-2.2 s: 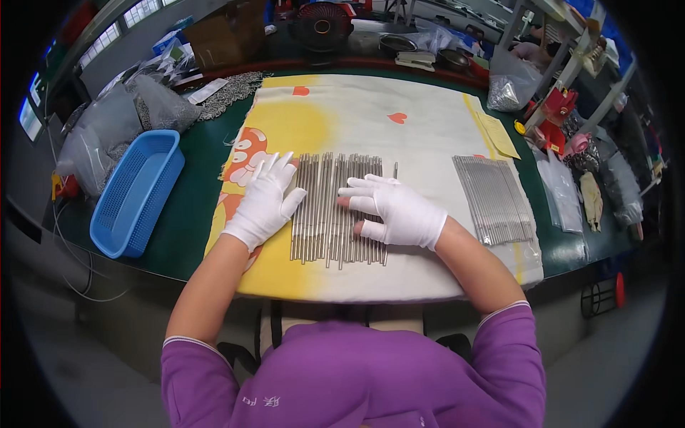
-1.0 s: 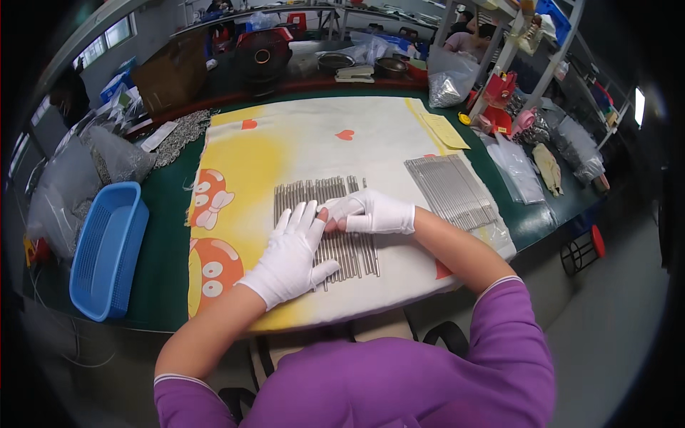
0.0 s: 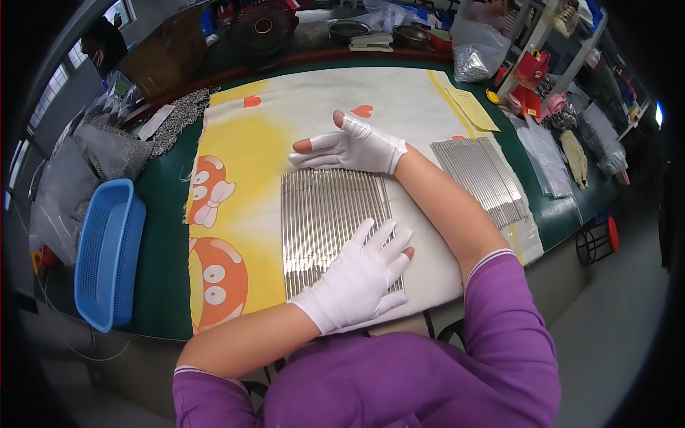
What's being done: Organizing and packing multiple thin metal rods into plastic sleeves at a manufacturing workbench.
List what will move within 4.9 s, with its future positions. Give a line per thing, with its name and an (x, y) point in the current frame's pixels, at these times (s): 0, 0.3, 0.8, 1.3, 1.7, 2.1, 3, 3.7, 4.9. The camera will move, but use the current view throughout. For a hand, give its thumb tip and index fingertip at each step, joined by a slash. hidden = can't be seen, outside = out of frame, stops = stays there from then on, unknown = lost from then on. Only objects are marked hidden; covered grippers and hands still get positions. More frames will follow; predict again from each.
bunch of thin metal rods: (338, 233) (339, 234) (334, 234) (340, 234) (337, 241) (336, 241) (336, 243) (341, 250) (316, 251)
left hand: (404, 297)/(408, 249) (407, 300)/(410, 253) (408, 293)/(409, 249) (407, 293)/(404, 250) (407, 298)/(402, 250) (410, 300)/(404, 248) (410, 302)/(403, 250) (351, 260)/(344, 201) (204, 165)/(203, 153)
right hand: (335, 105)/(298, 149) (317, 96)/(284, 135) (295, 112)/(266, 157) (312, 102)/(279, 146) (351, 115)/(312, 155) (341, 112)/(300, 152) (304, 121)/(269, 160) (375, 142)/(354, 142) (308, 262)/(272, 228)

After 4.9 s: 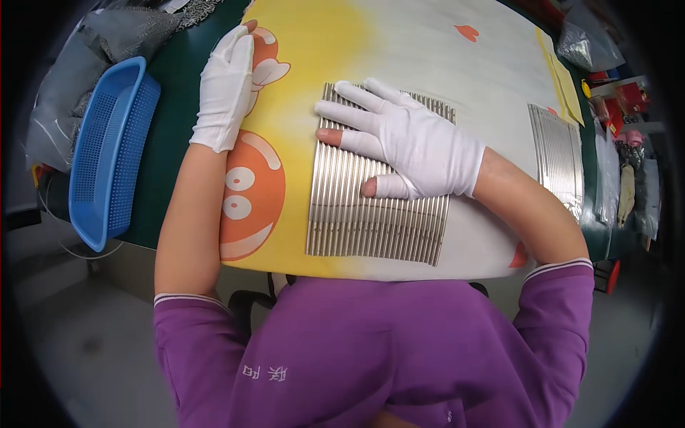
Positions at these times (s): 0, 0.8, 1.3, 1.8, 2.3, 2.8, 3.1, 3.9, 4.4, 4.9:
bunch of thin metal rods: (379, 174) (372, 172) (402, 179) (416, 182) (398, 178) (372, 175) (364, 172) (366, 174) (386, 176) (408, 180)
left hand: (248, 36)/(250, 23) (234, 36)/(242, 28) (208, 46)/(225, 30) (229, 35)/(235, 28) (236, 38)/(246, 31) (252, 37)/(259, 31) (255, 33)/(268, 32) (245, 39)/(256, 31) (236, 38)/(246, 31) (229, 37)/(240, 31)
right hand: (364, 186)/(329, 130) (339, 176)/(303, 133) (405, 190)/(369, 147) (435, 205)/(399, 152) (404, 195)/(366, 145) (355, 188)/(314, 137) (318, 190)/(280, 134) (322, 186)/(284, 138) (372, 193)/(332, 145) (427, 206)/(389, 153)

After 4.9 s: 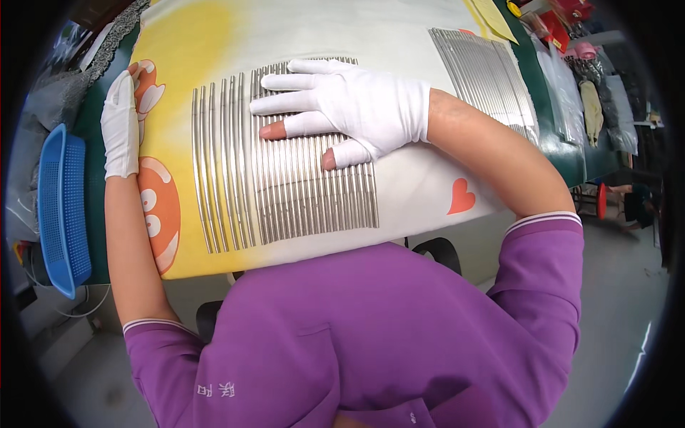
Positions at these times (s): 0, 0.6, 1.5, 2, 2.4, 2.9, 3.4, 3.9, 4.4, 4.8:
bunch of thin metal rods: (294, 150) (299, 150) (265, 158) (249, 158) (252, 159) (261, 156) (272, 150) (286, 151) (267, 154) (251, 157)
left hand: (124, 77)/(135, 65) (130, 75)/(138, 64) (139, 65)/(153, 59) (142, 63)/(157, 61) (142, 67)/(155, 62) (141, 73)/(151, 62) (133, 74)/(142, 65) (134, 78)/(143, 67) (140, 84)/(148, 71) (142, 84)/(150, 71)
right hand: (324, 171)/(267, 129) (343, 160)/(285, 124) (264, 182)/(217, 132) (222, 188)/(182, 144) (219, 177)/(175, 149) (243, 172)/(197, 141) (274, 170)/(223, 134) (372, 231)/(320, 171) (307, 241)/(247, 198) (266, 239)/(208, 209)

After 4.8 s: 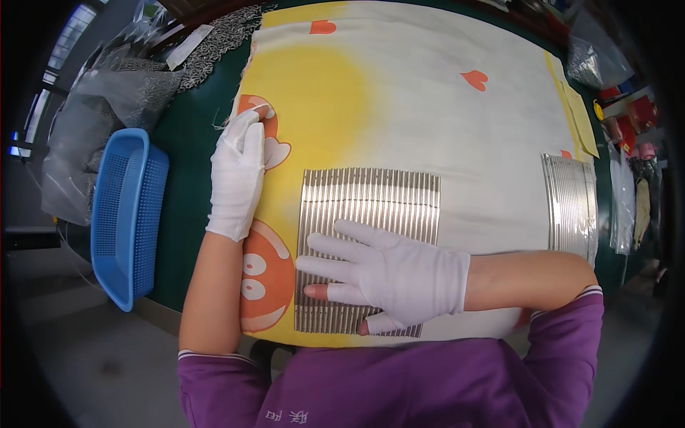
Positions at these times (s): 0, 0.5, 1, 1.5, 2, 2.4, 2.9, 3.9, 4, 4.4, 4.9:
bunch of thin metal rods: (368, 250) (360, 251) (387, 254) (397, 254) (391, 242) (378, 227) (380, 240) (405, 274) (404, 278) (403, 296) (405, 307)
left hand: (255, 126)/(264, 113) (256, 127)/(265, 113) (274, 132)/(275, 110) (392, 180)/(394, 139) (377, 184)/(378, 151) (337, 147)/(331, 105) (376, 171)/(375, 132) (395, 206)/(398, 189) (394, 209)/(398, 192) (392, 225)/(396, 204) (381, 251)/(379, 211)
right hand: (366, 325)/(318, 289) (344, 323)/(302, 285) (412, 324)/(369, 290) (414, 228)/(414, 172) (401, 202)/(404, 161) (413, 186)/(411, 149) (408, 193)/(410, 156) (411, 219)/(417, 188) (411, 221)/(417, 190) (405, 245)/(411, 207) (423, 266)/(428, 216)

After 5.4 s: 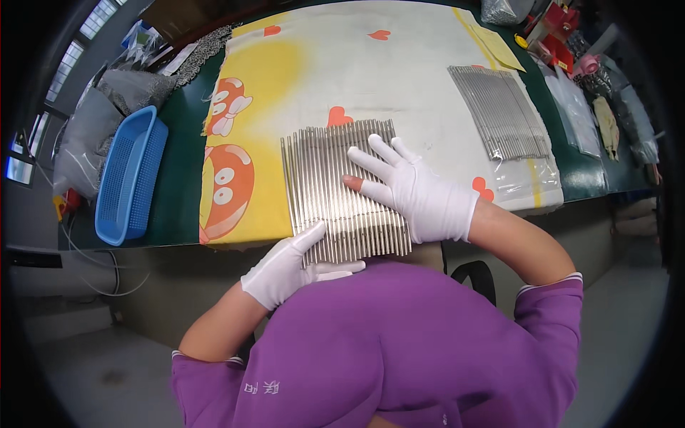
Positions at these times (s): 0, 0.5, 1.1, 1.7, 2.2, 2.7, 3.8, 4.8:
bunch of thin metal rods: (346, 193) (330, 186) (302, 78) (314, 75) (322, 80) stops
left hand: (322, 222)/(343, 230) (328, 222)/(353, 246) (333, 62)/(326, 33) (338, 48)/(333, 28) (340, 40)/(334, 37) (335, 41)/(337, 37) (335, 47)/(339, 37) (351, 50)/(342, 46)
right hand: (401, 223)/(351, 177) (331, 232)/(308, 221) (301, 130)/(305, 117) (303, 141)/(299, 120) (307, 132)/(300, 110) (311, 130)/(301, 109) (309, 142)/(299, 122) (368, 40)/(374, 8)

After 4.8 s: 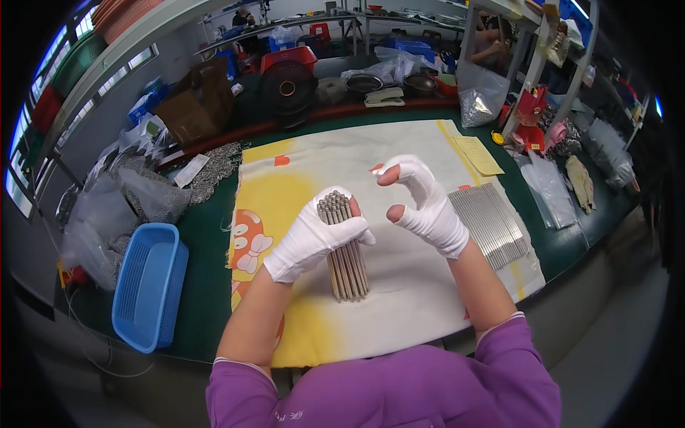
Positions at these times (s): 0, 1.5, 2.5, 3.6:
left hand: (367, 221)/(358, 213) (379, 235)/(369, 210) (375, 238)/(367, 216) (373, 234)/(368, 210)
right hand: (382, 216)/(383, 178) (355, 225)/(352, 203) (355, 230)/(358, 196) (359, 230)/(357, 202)

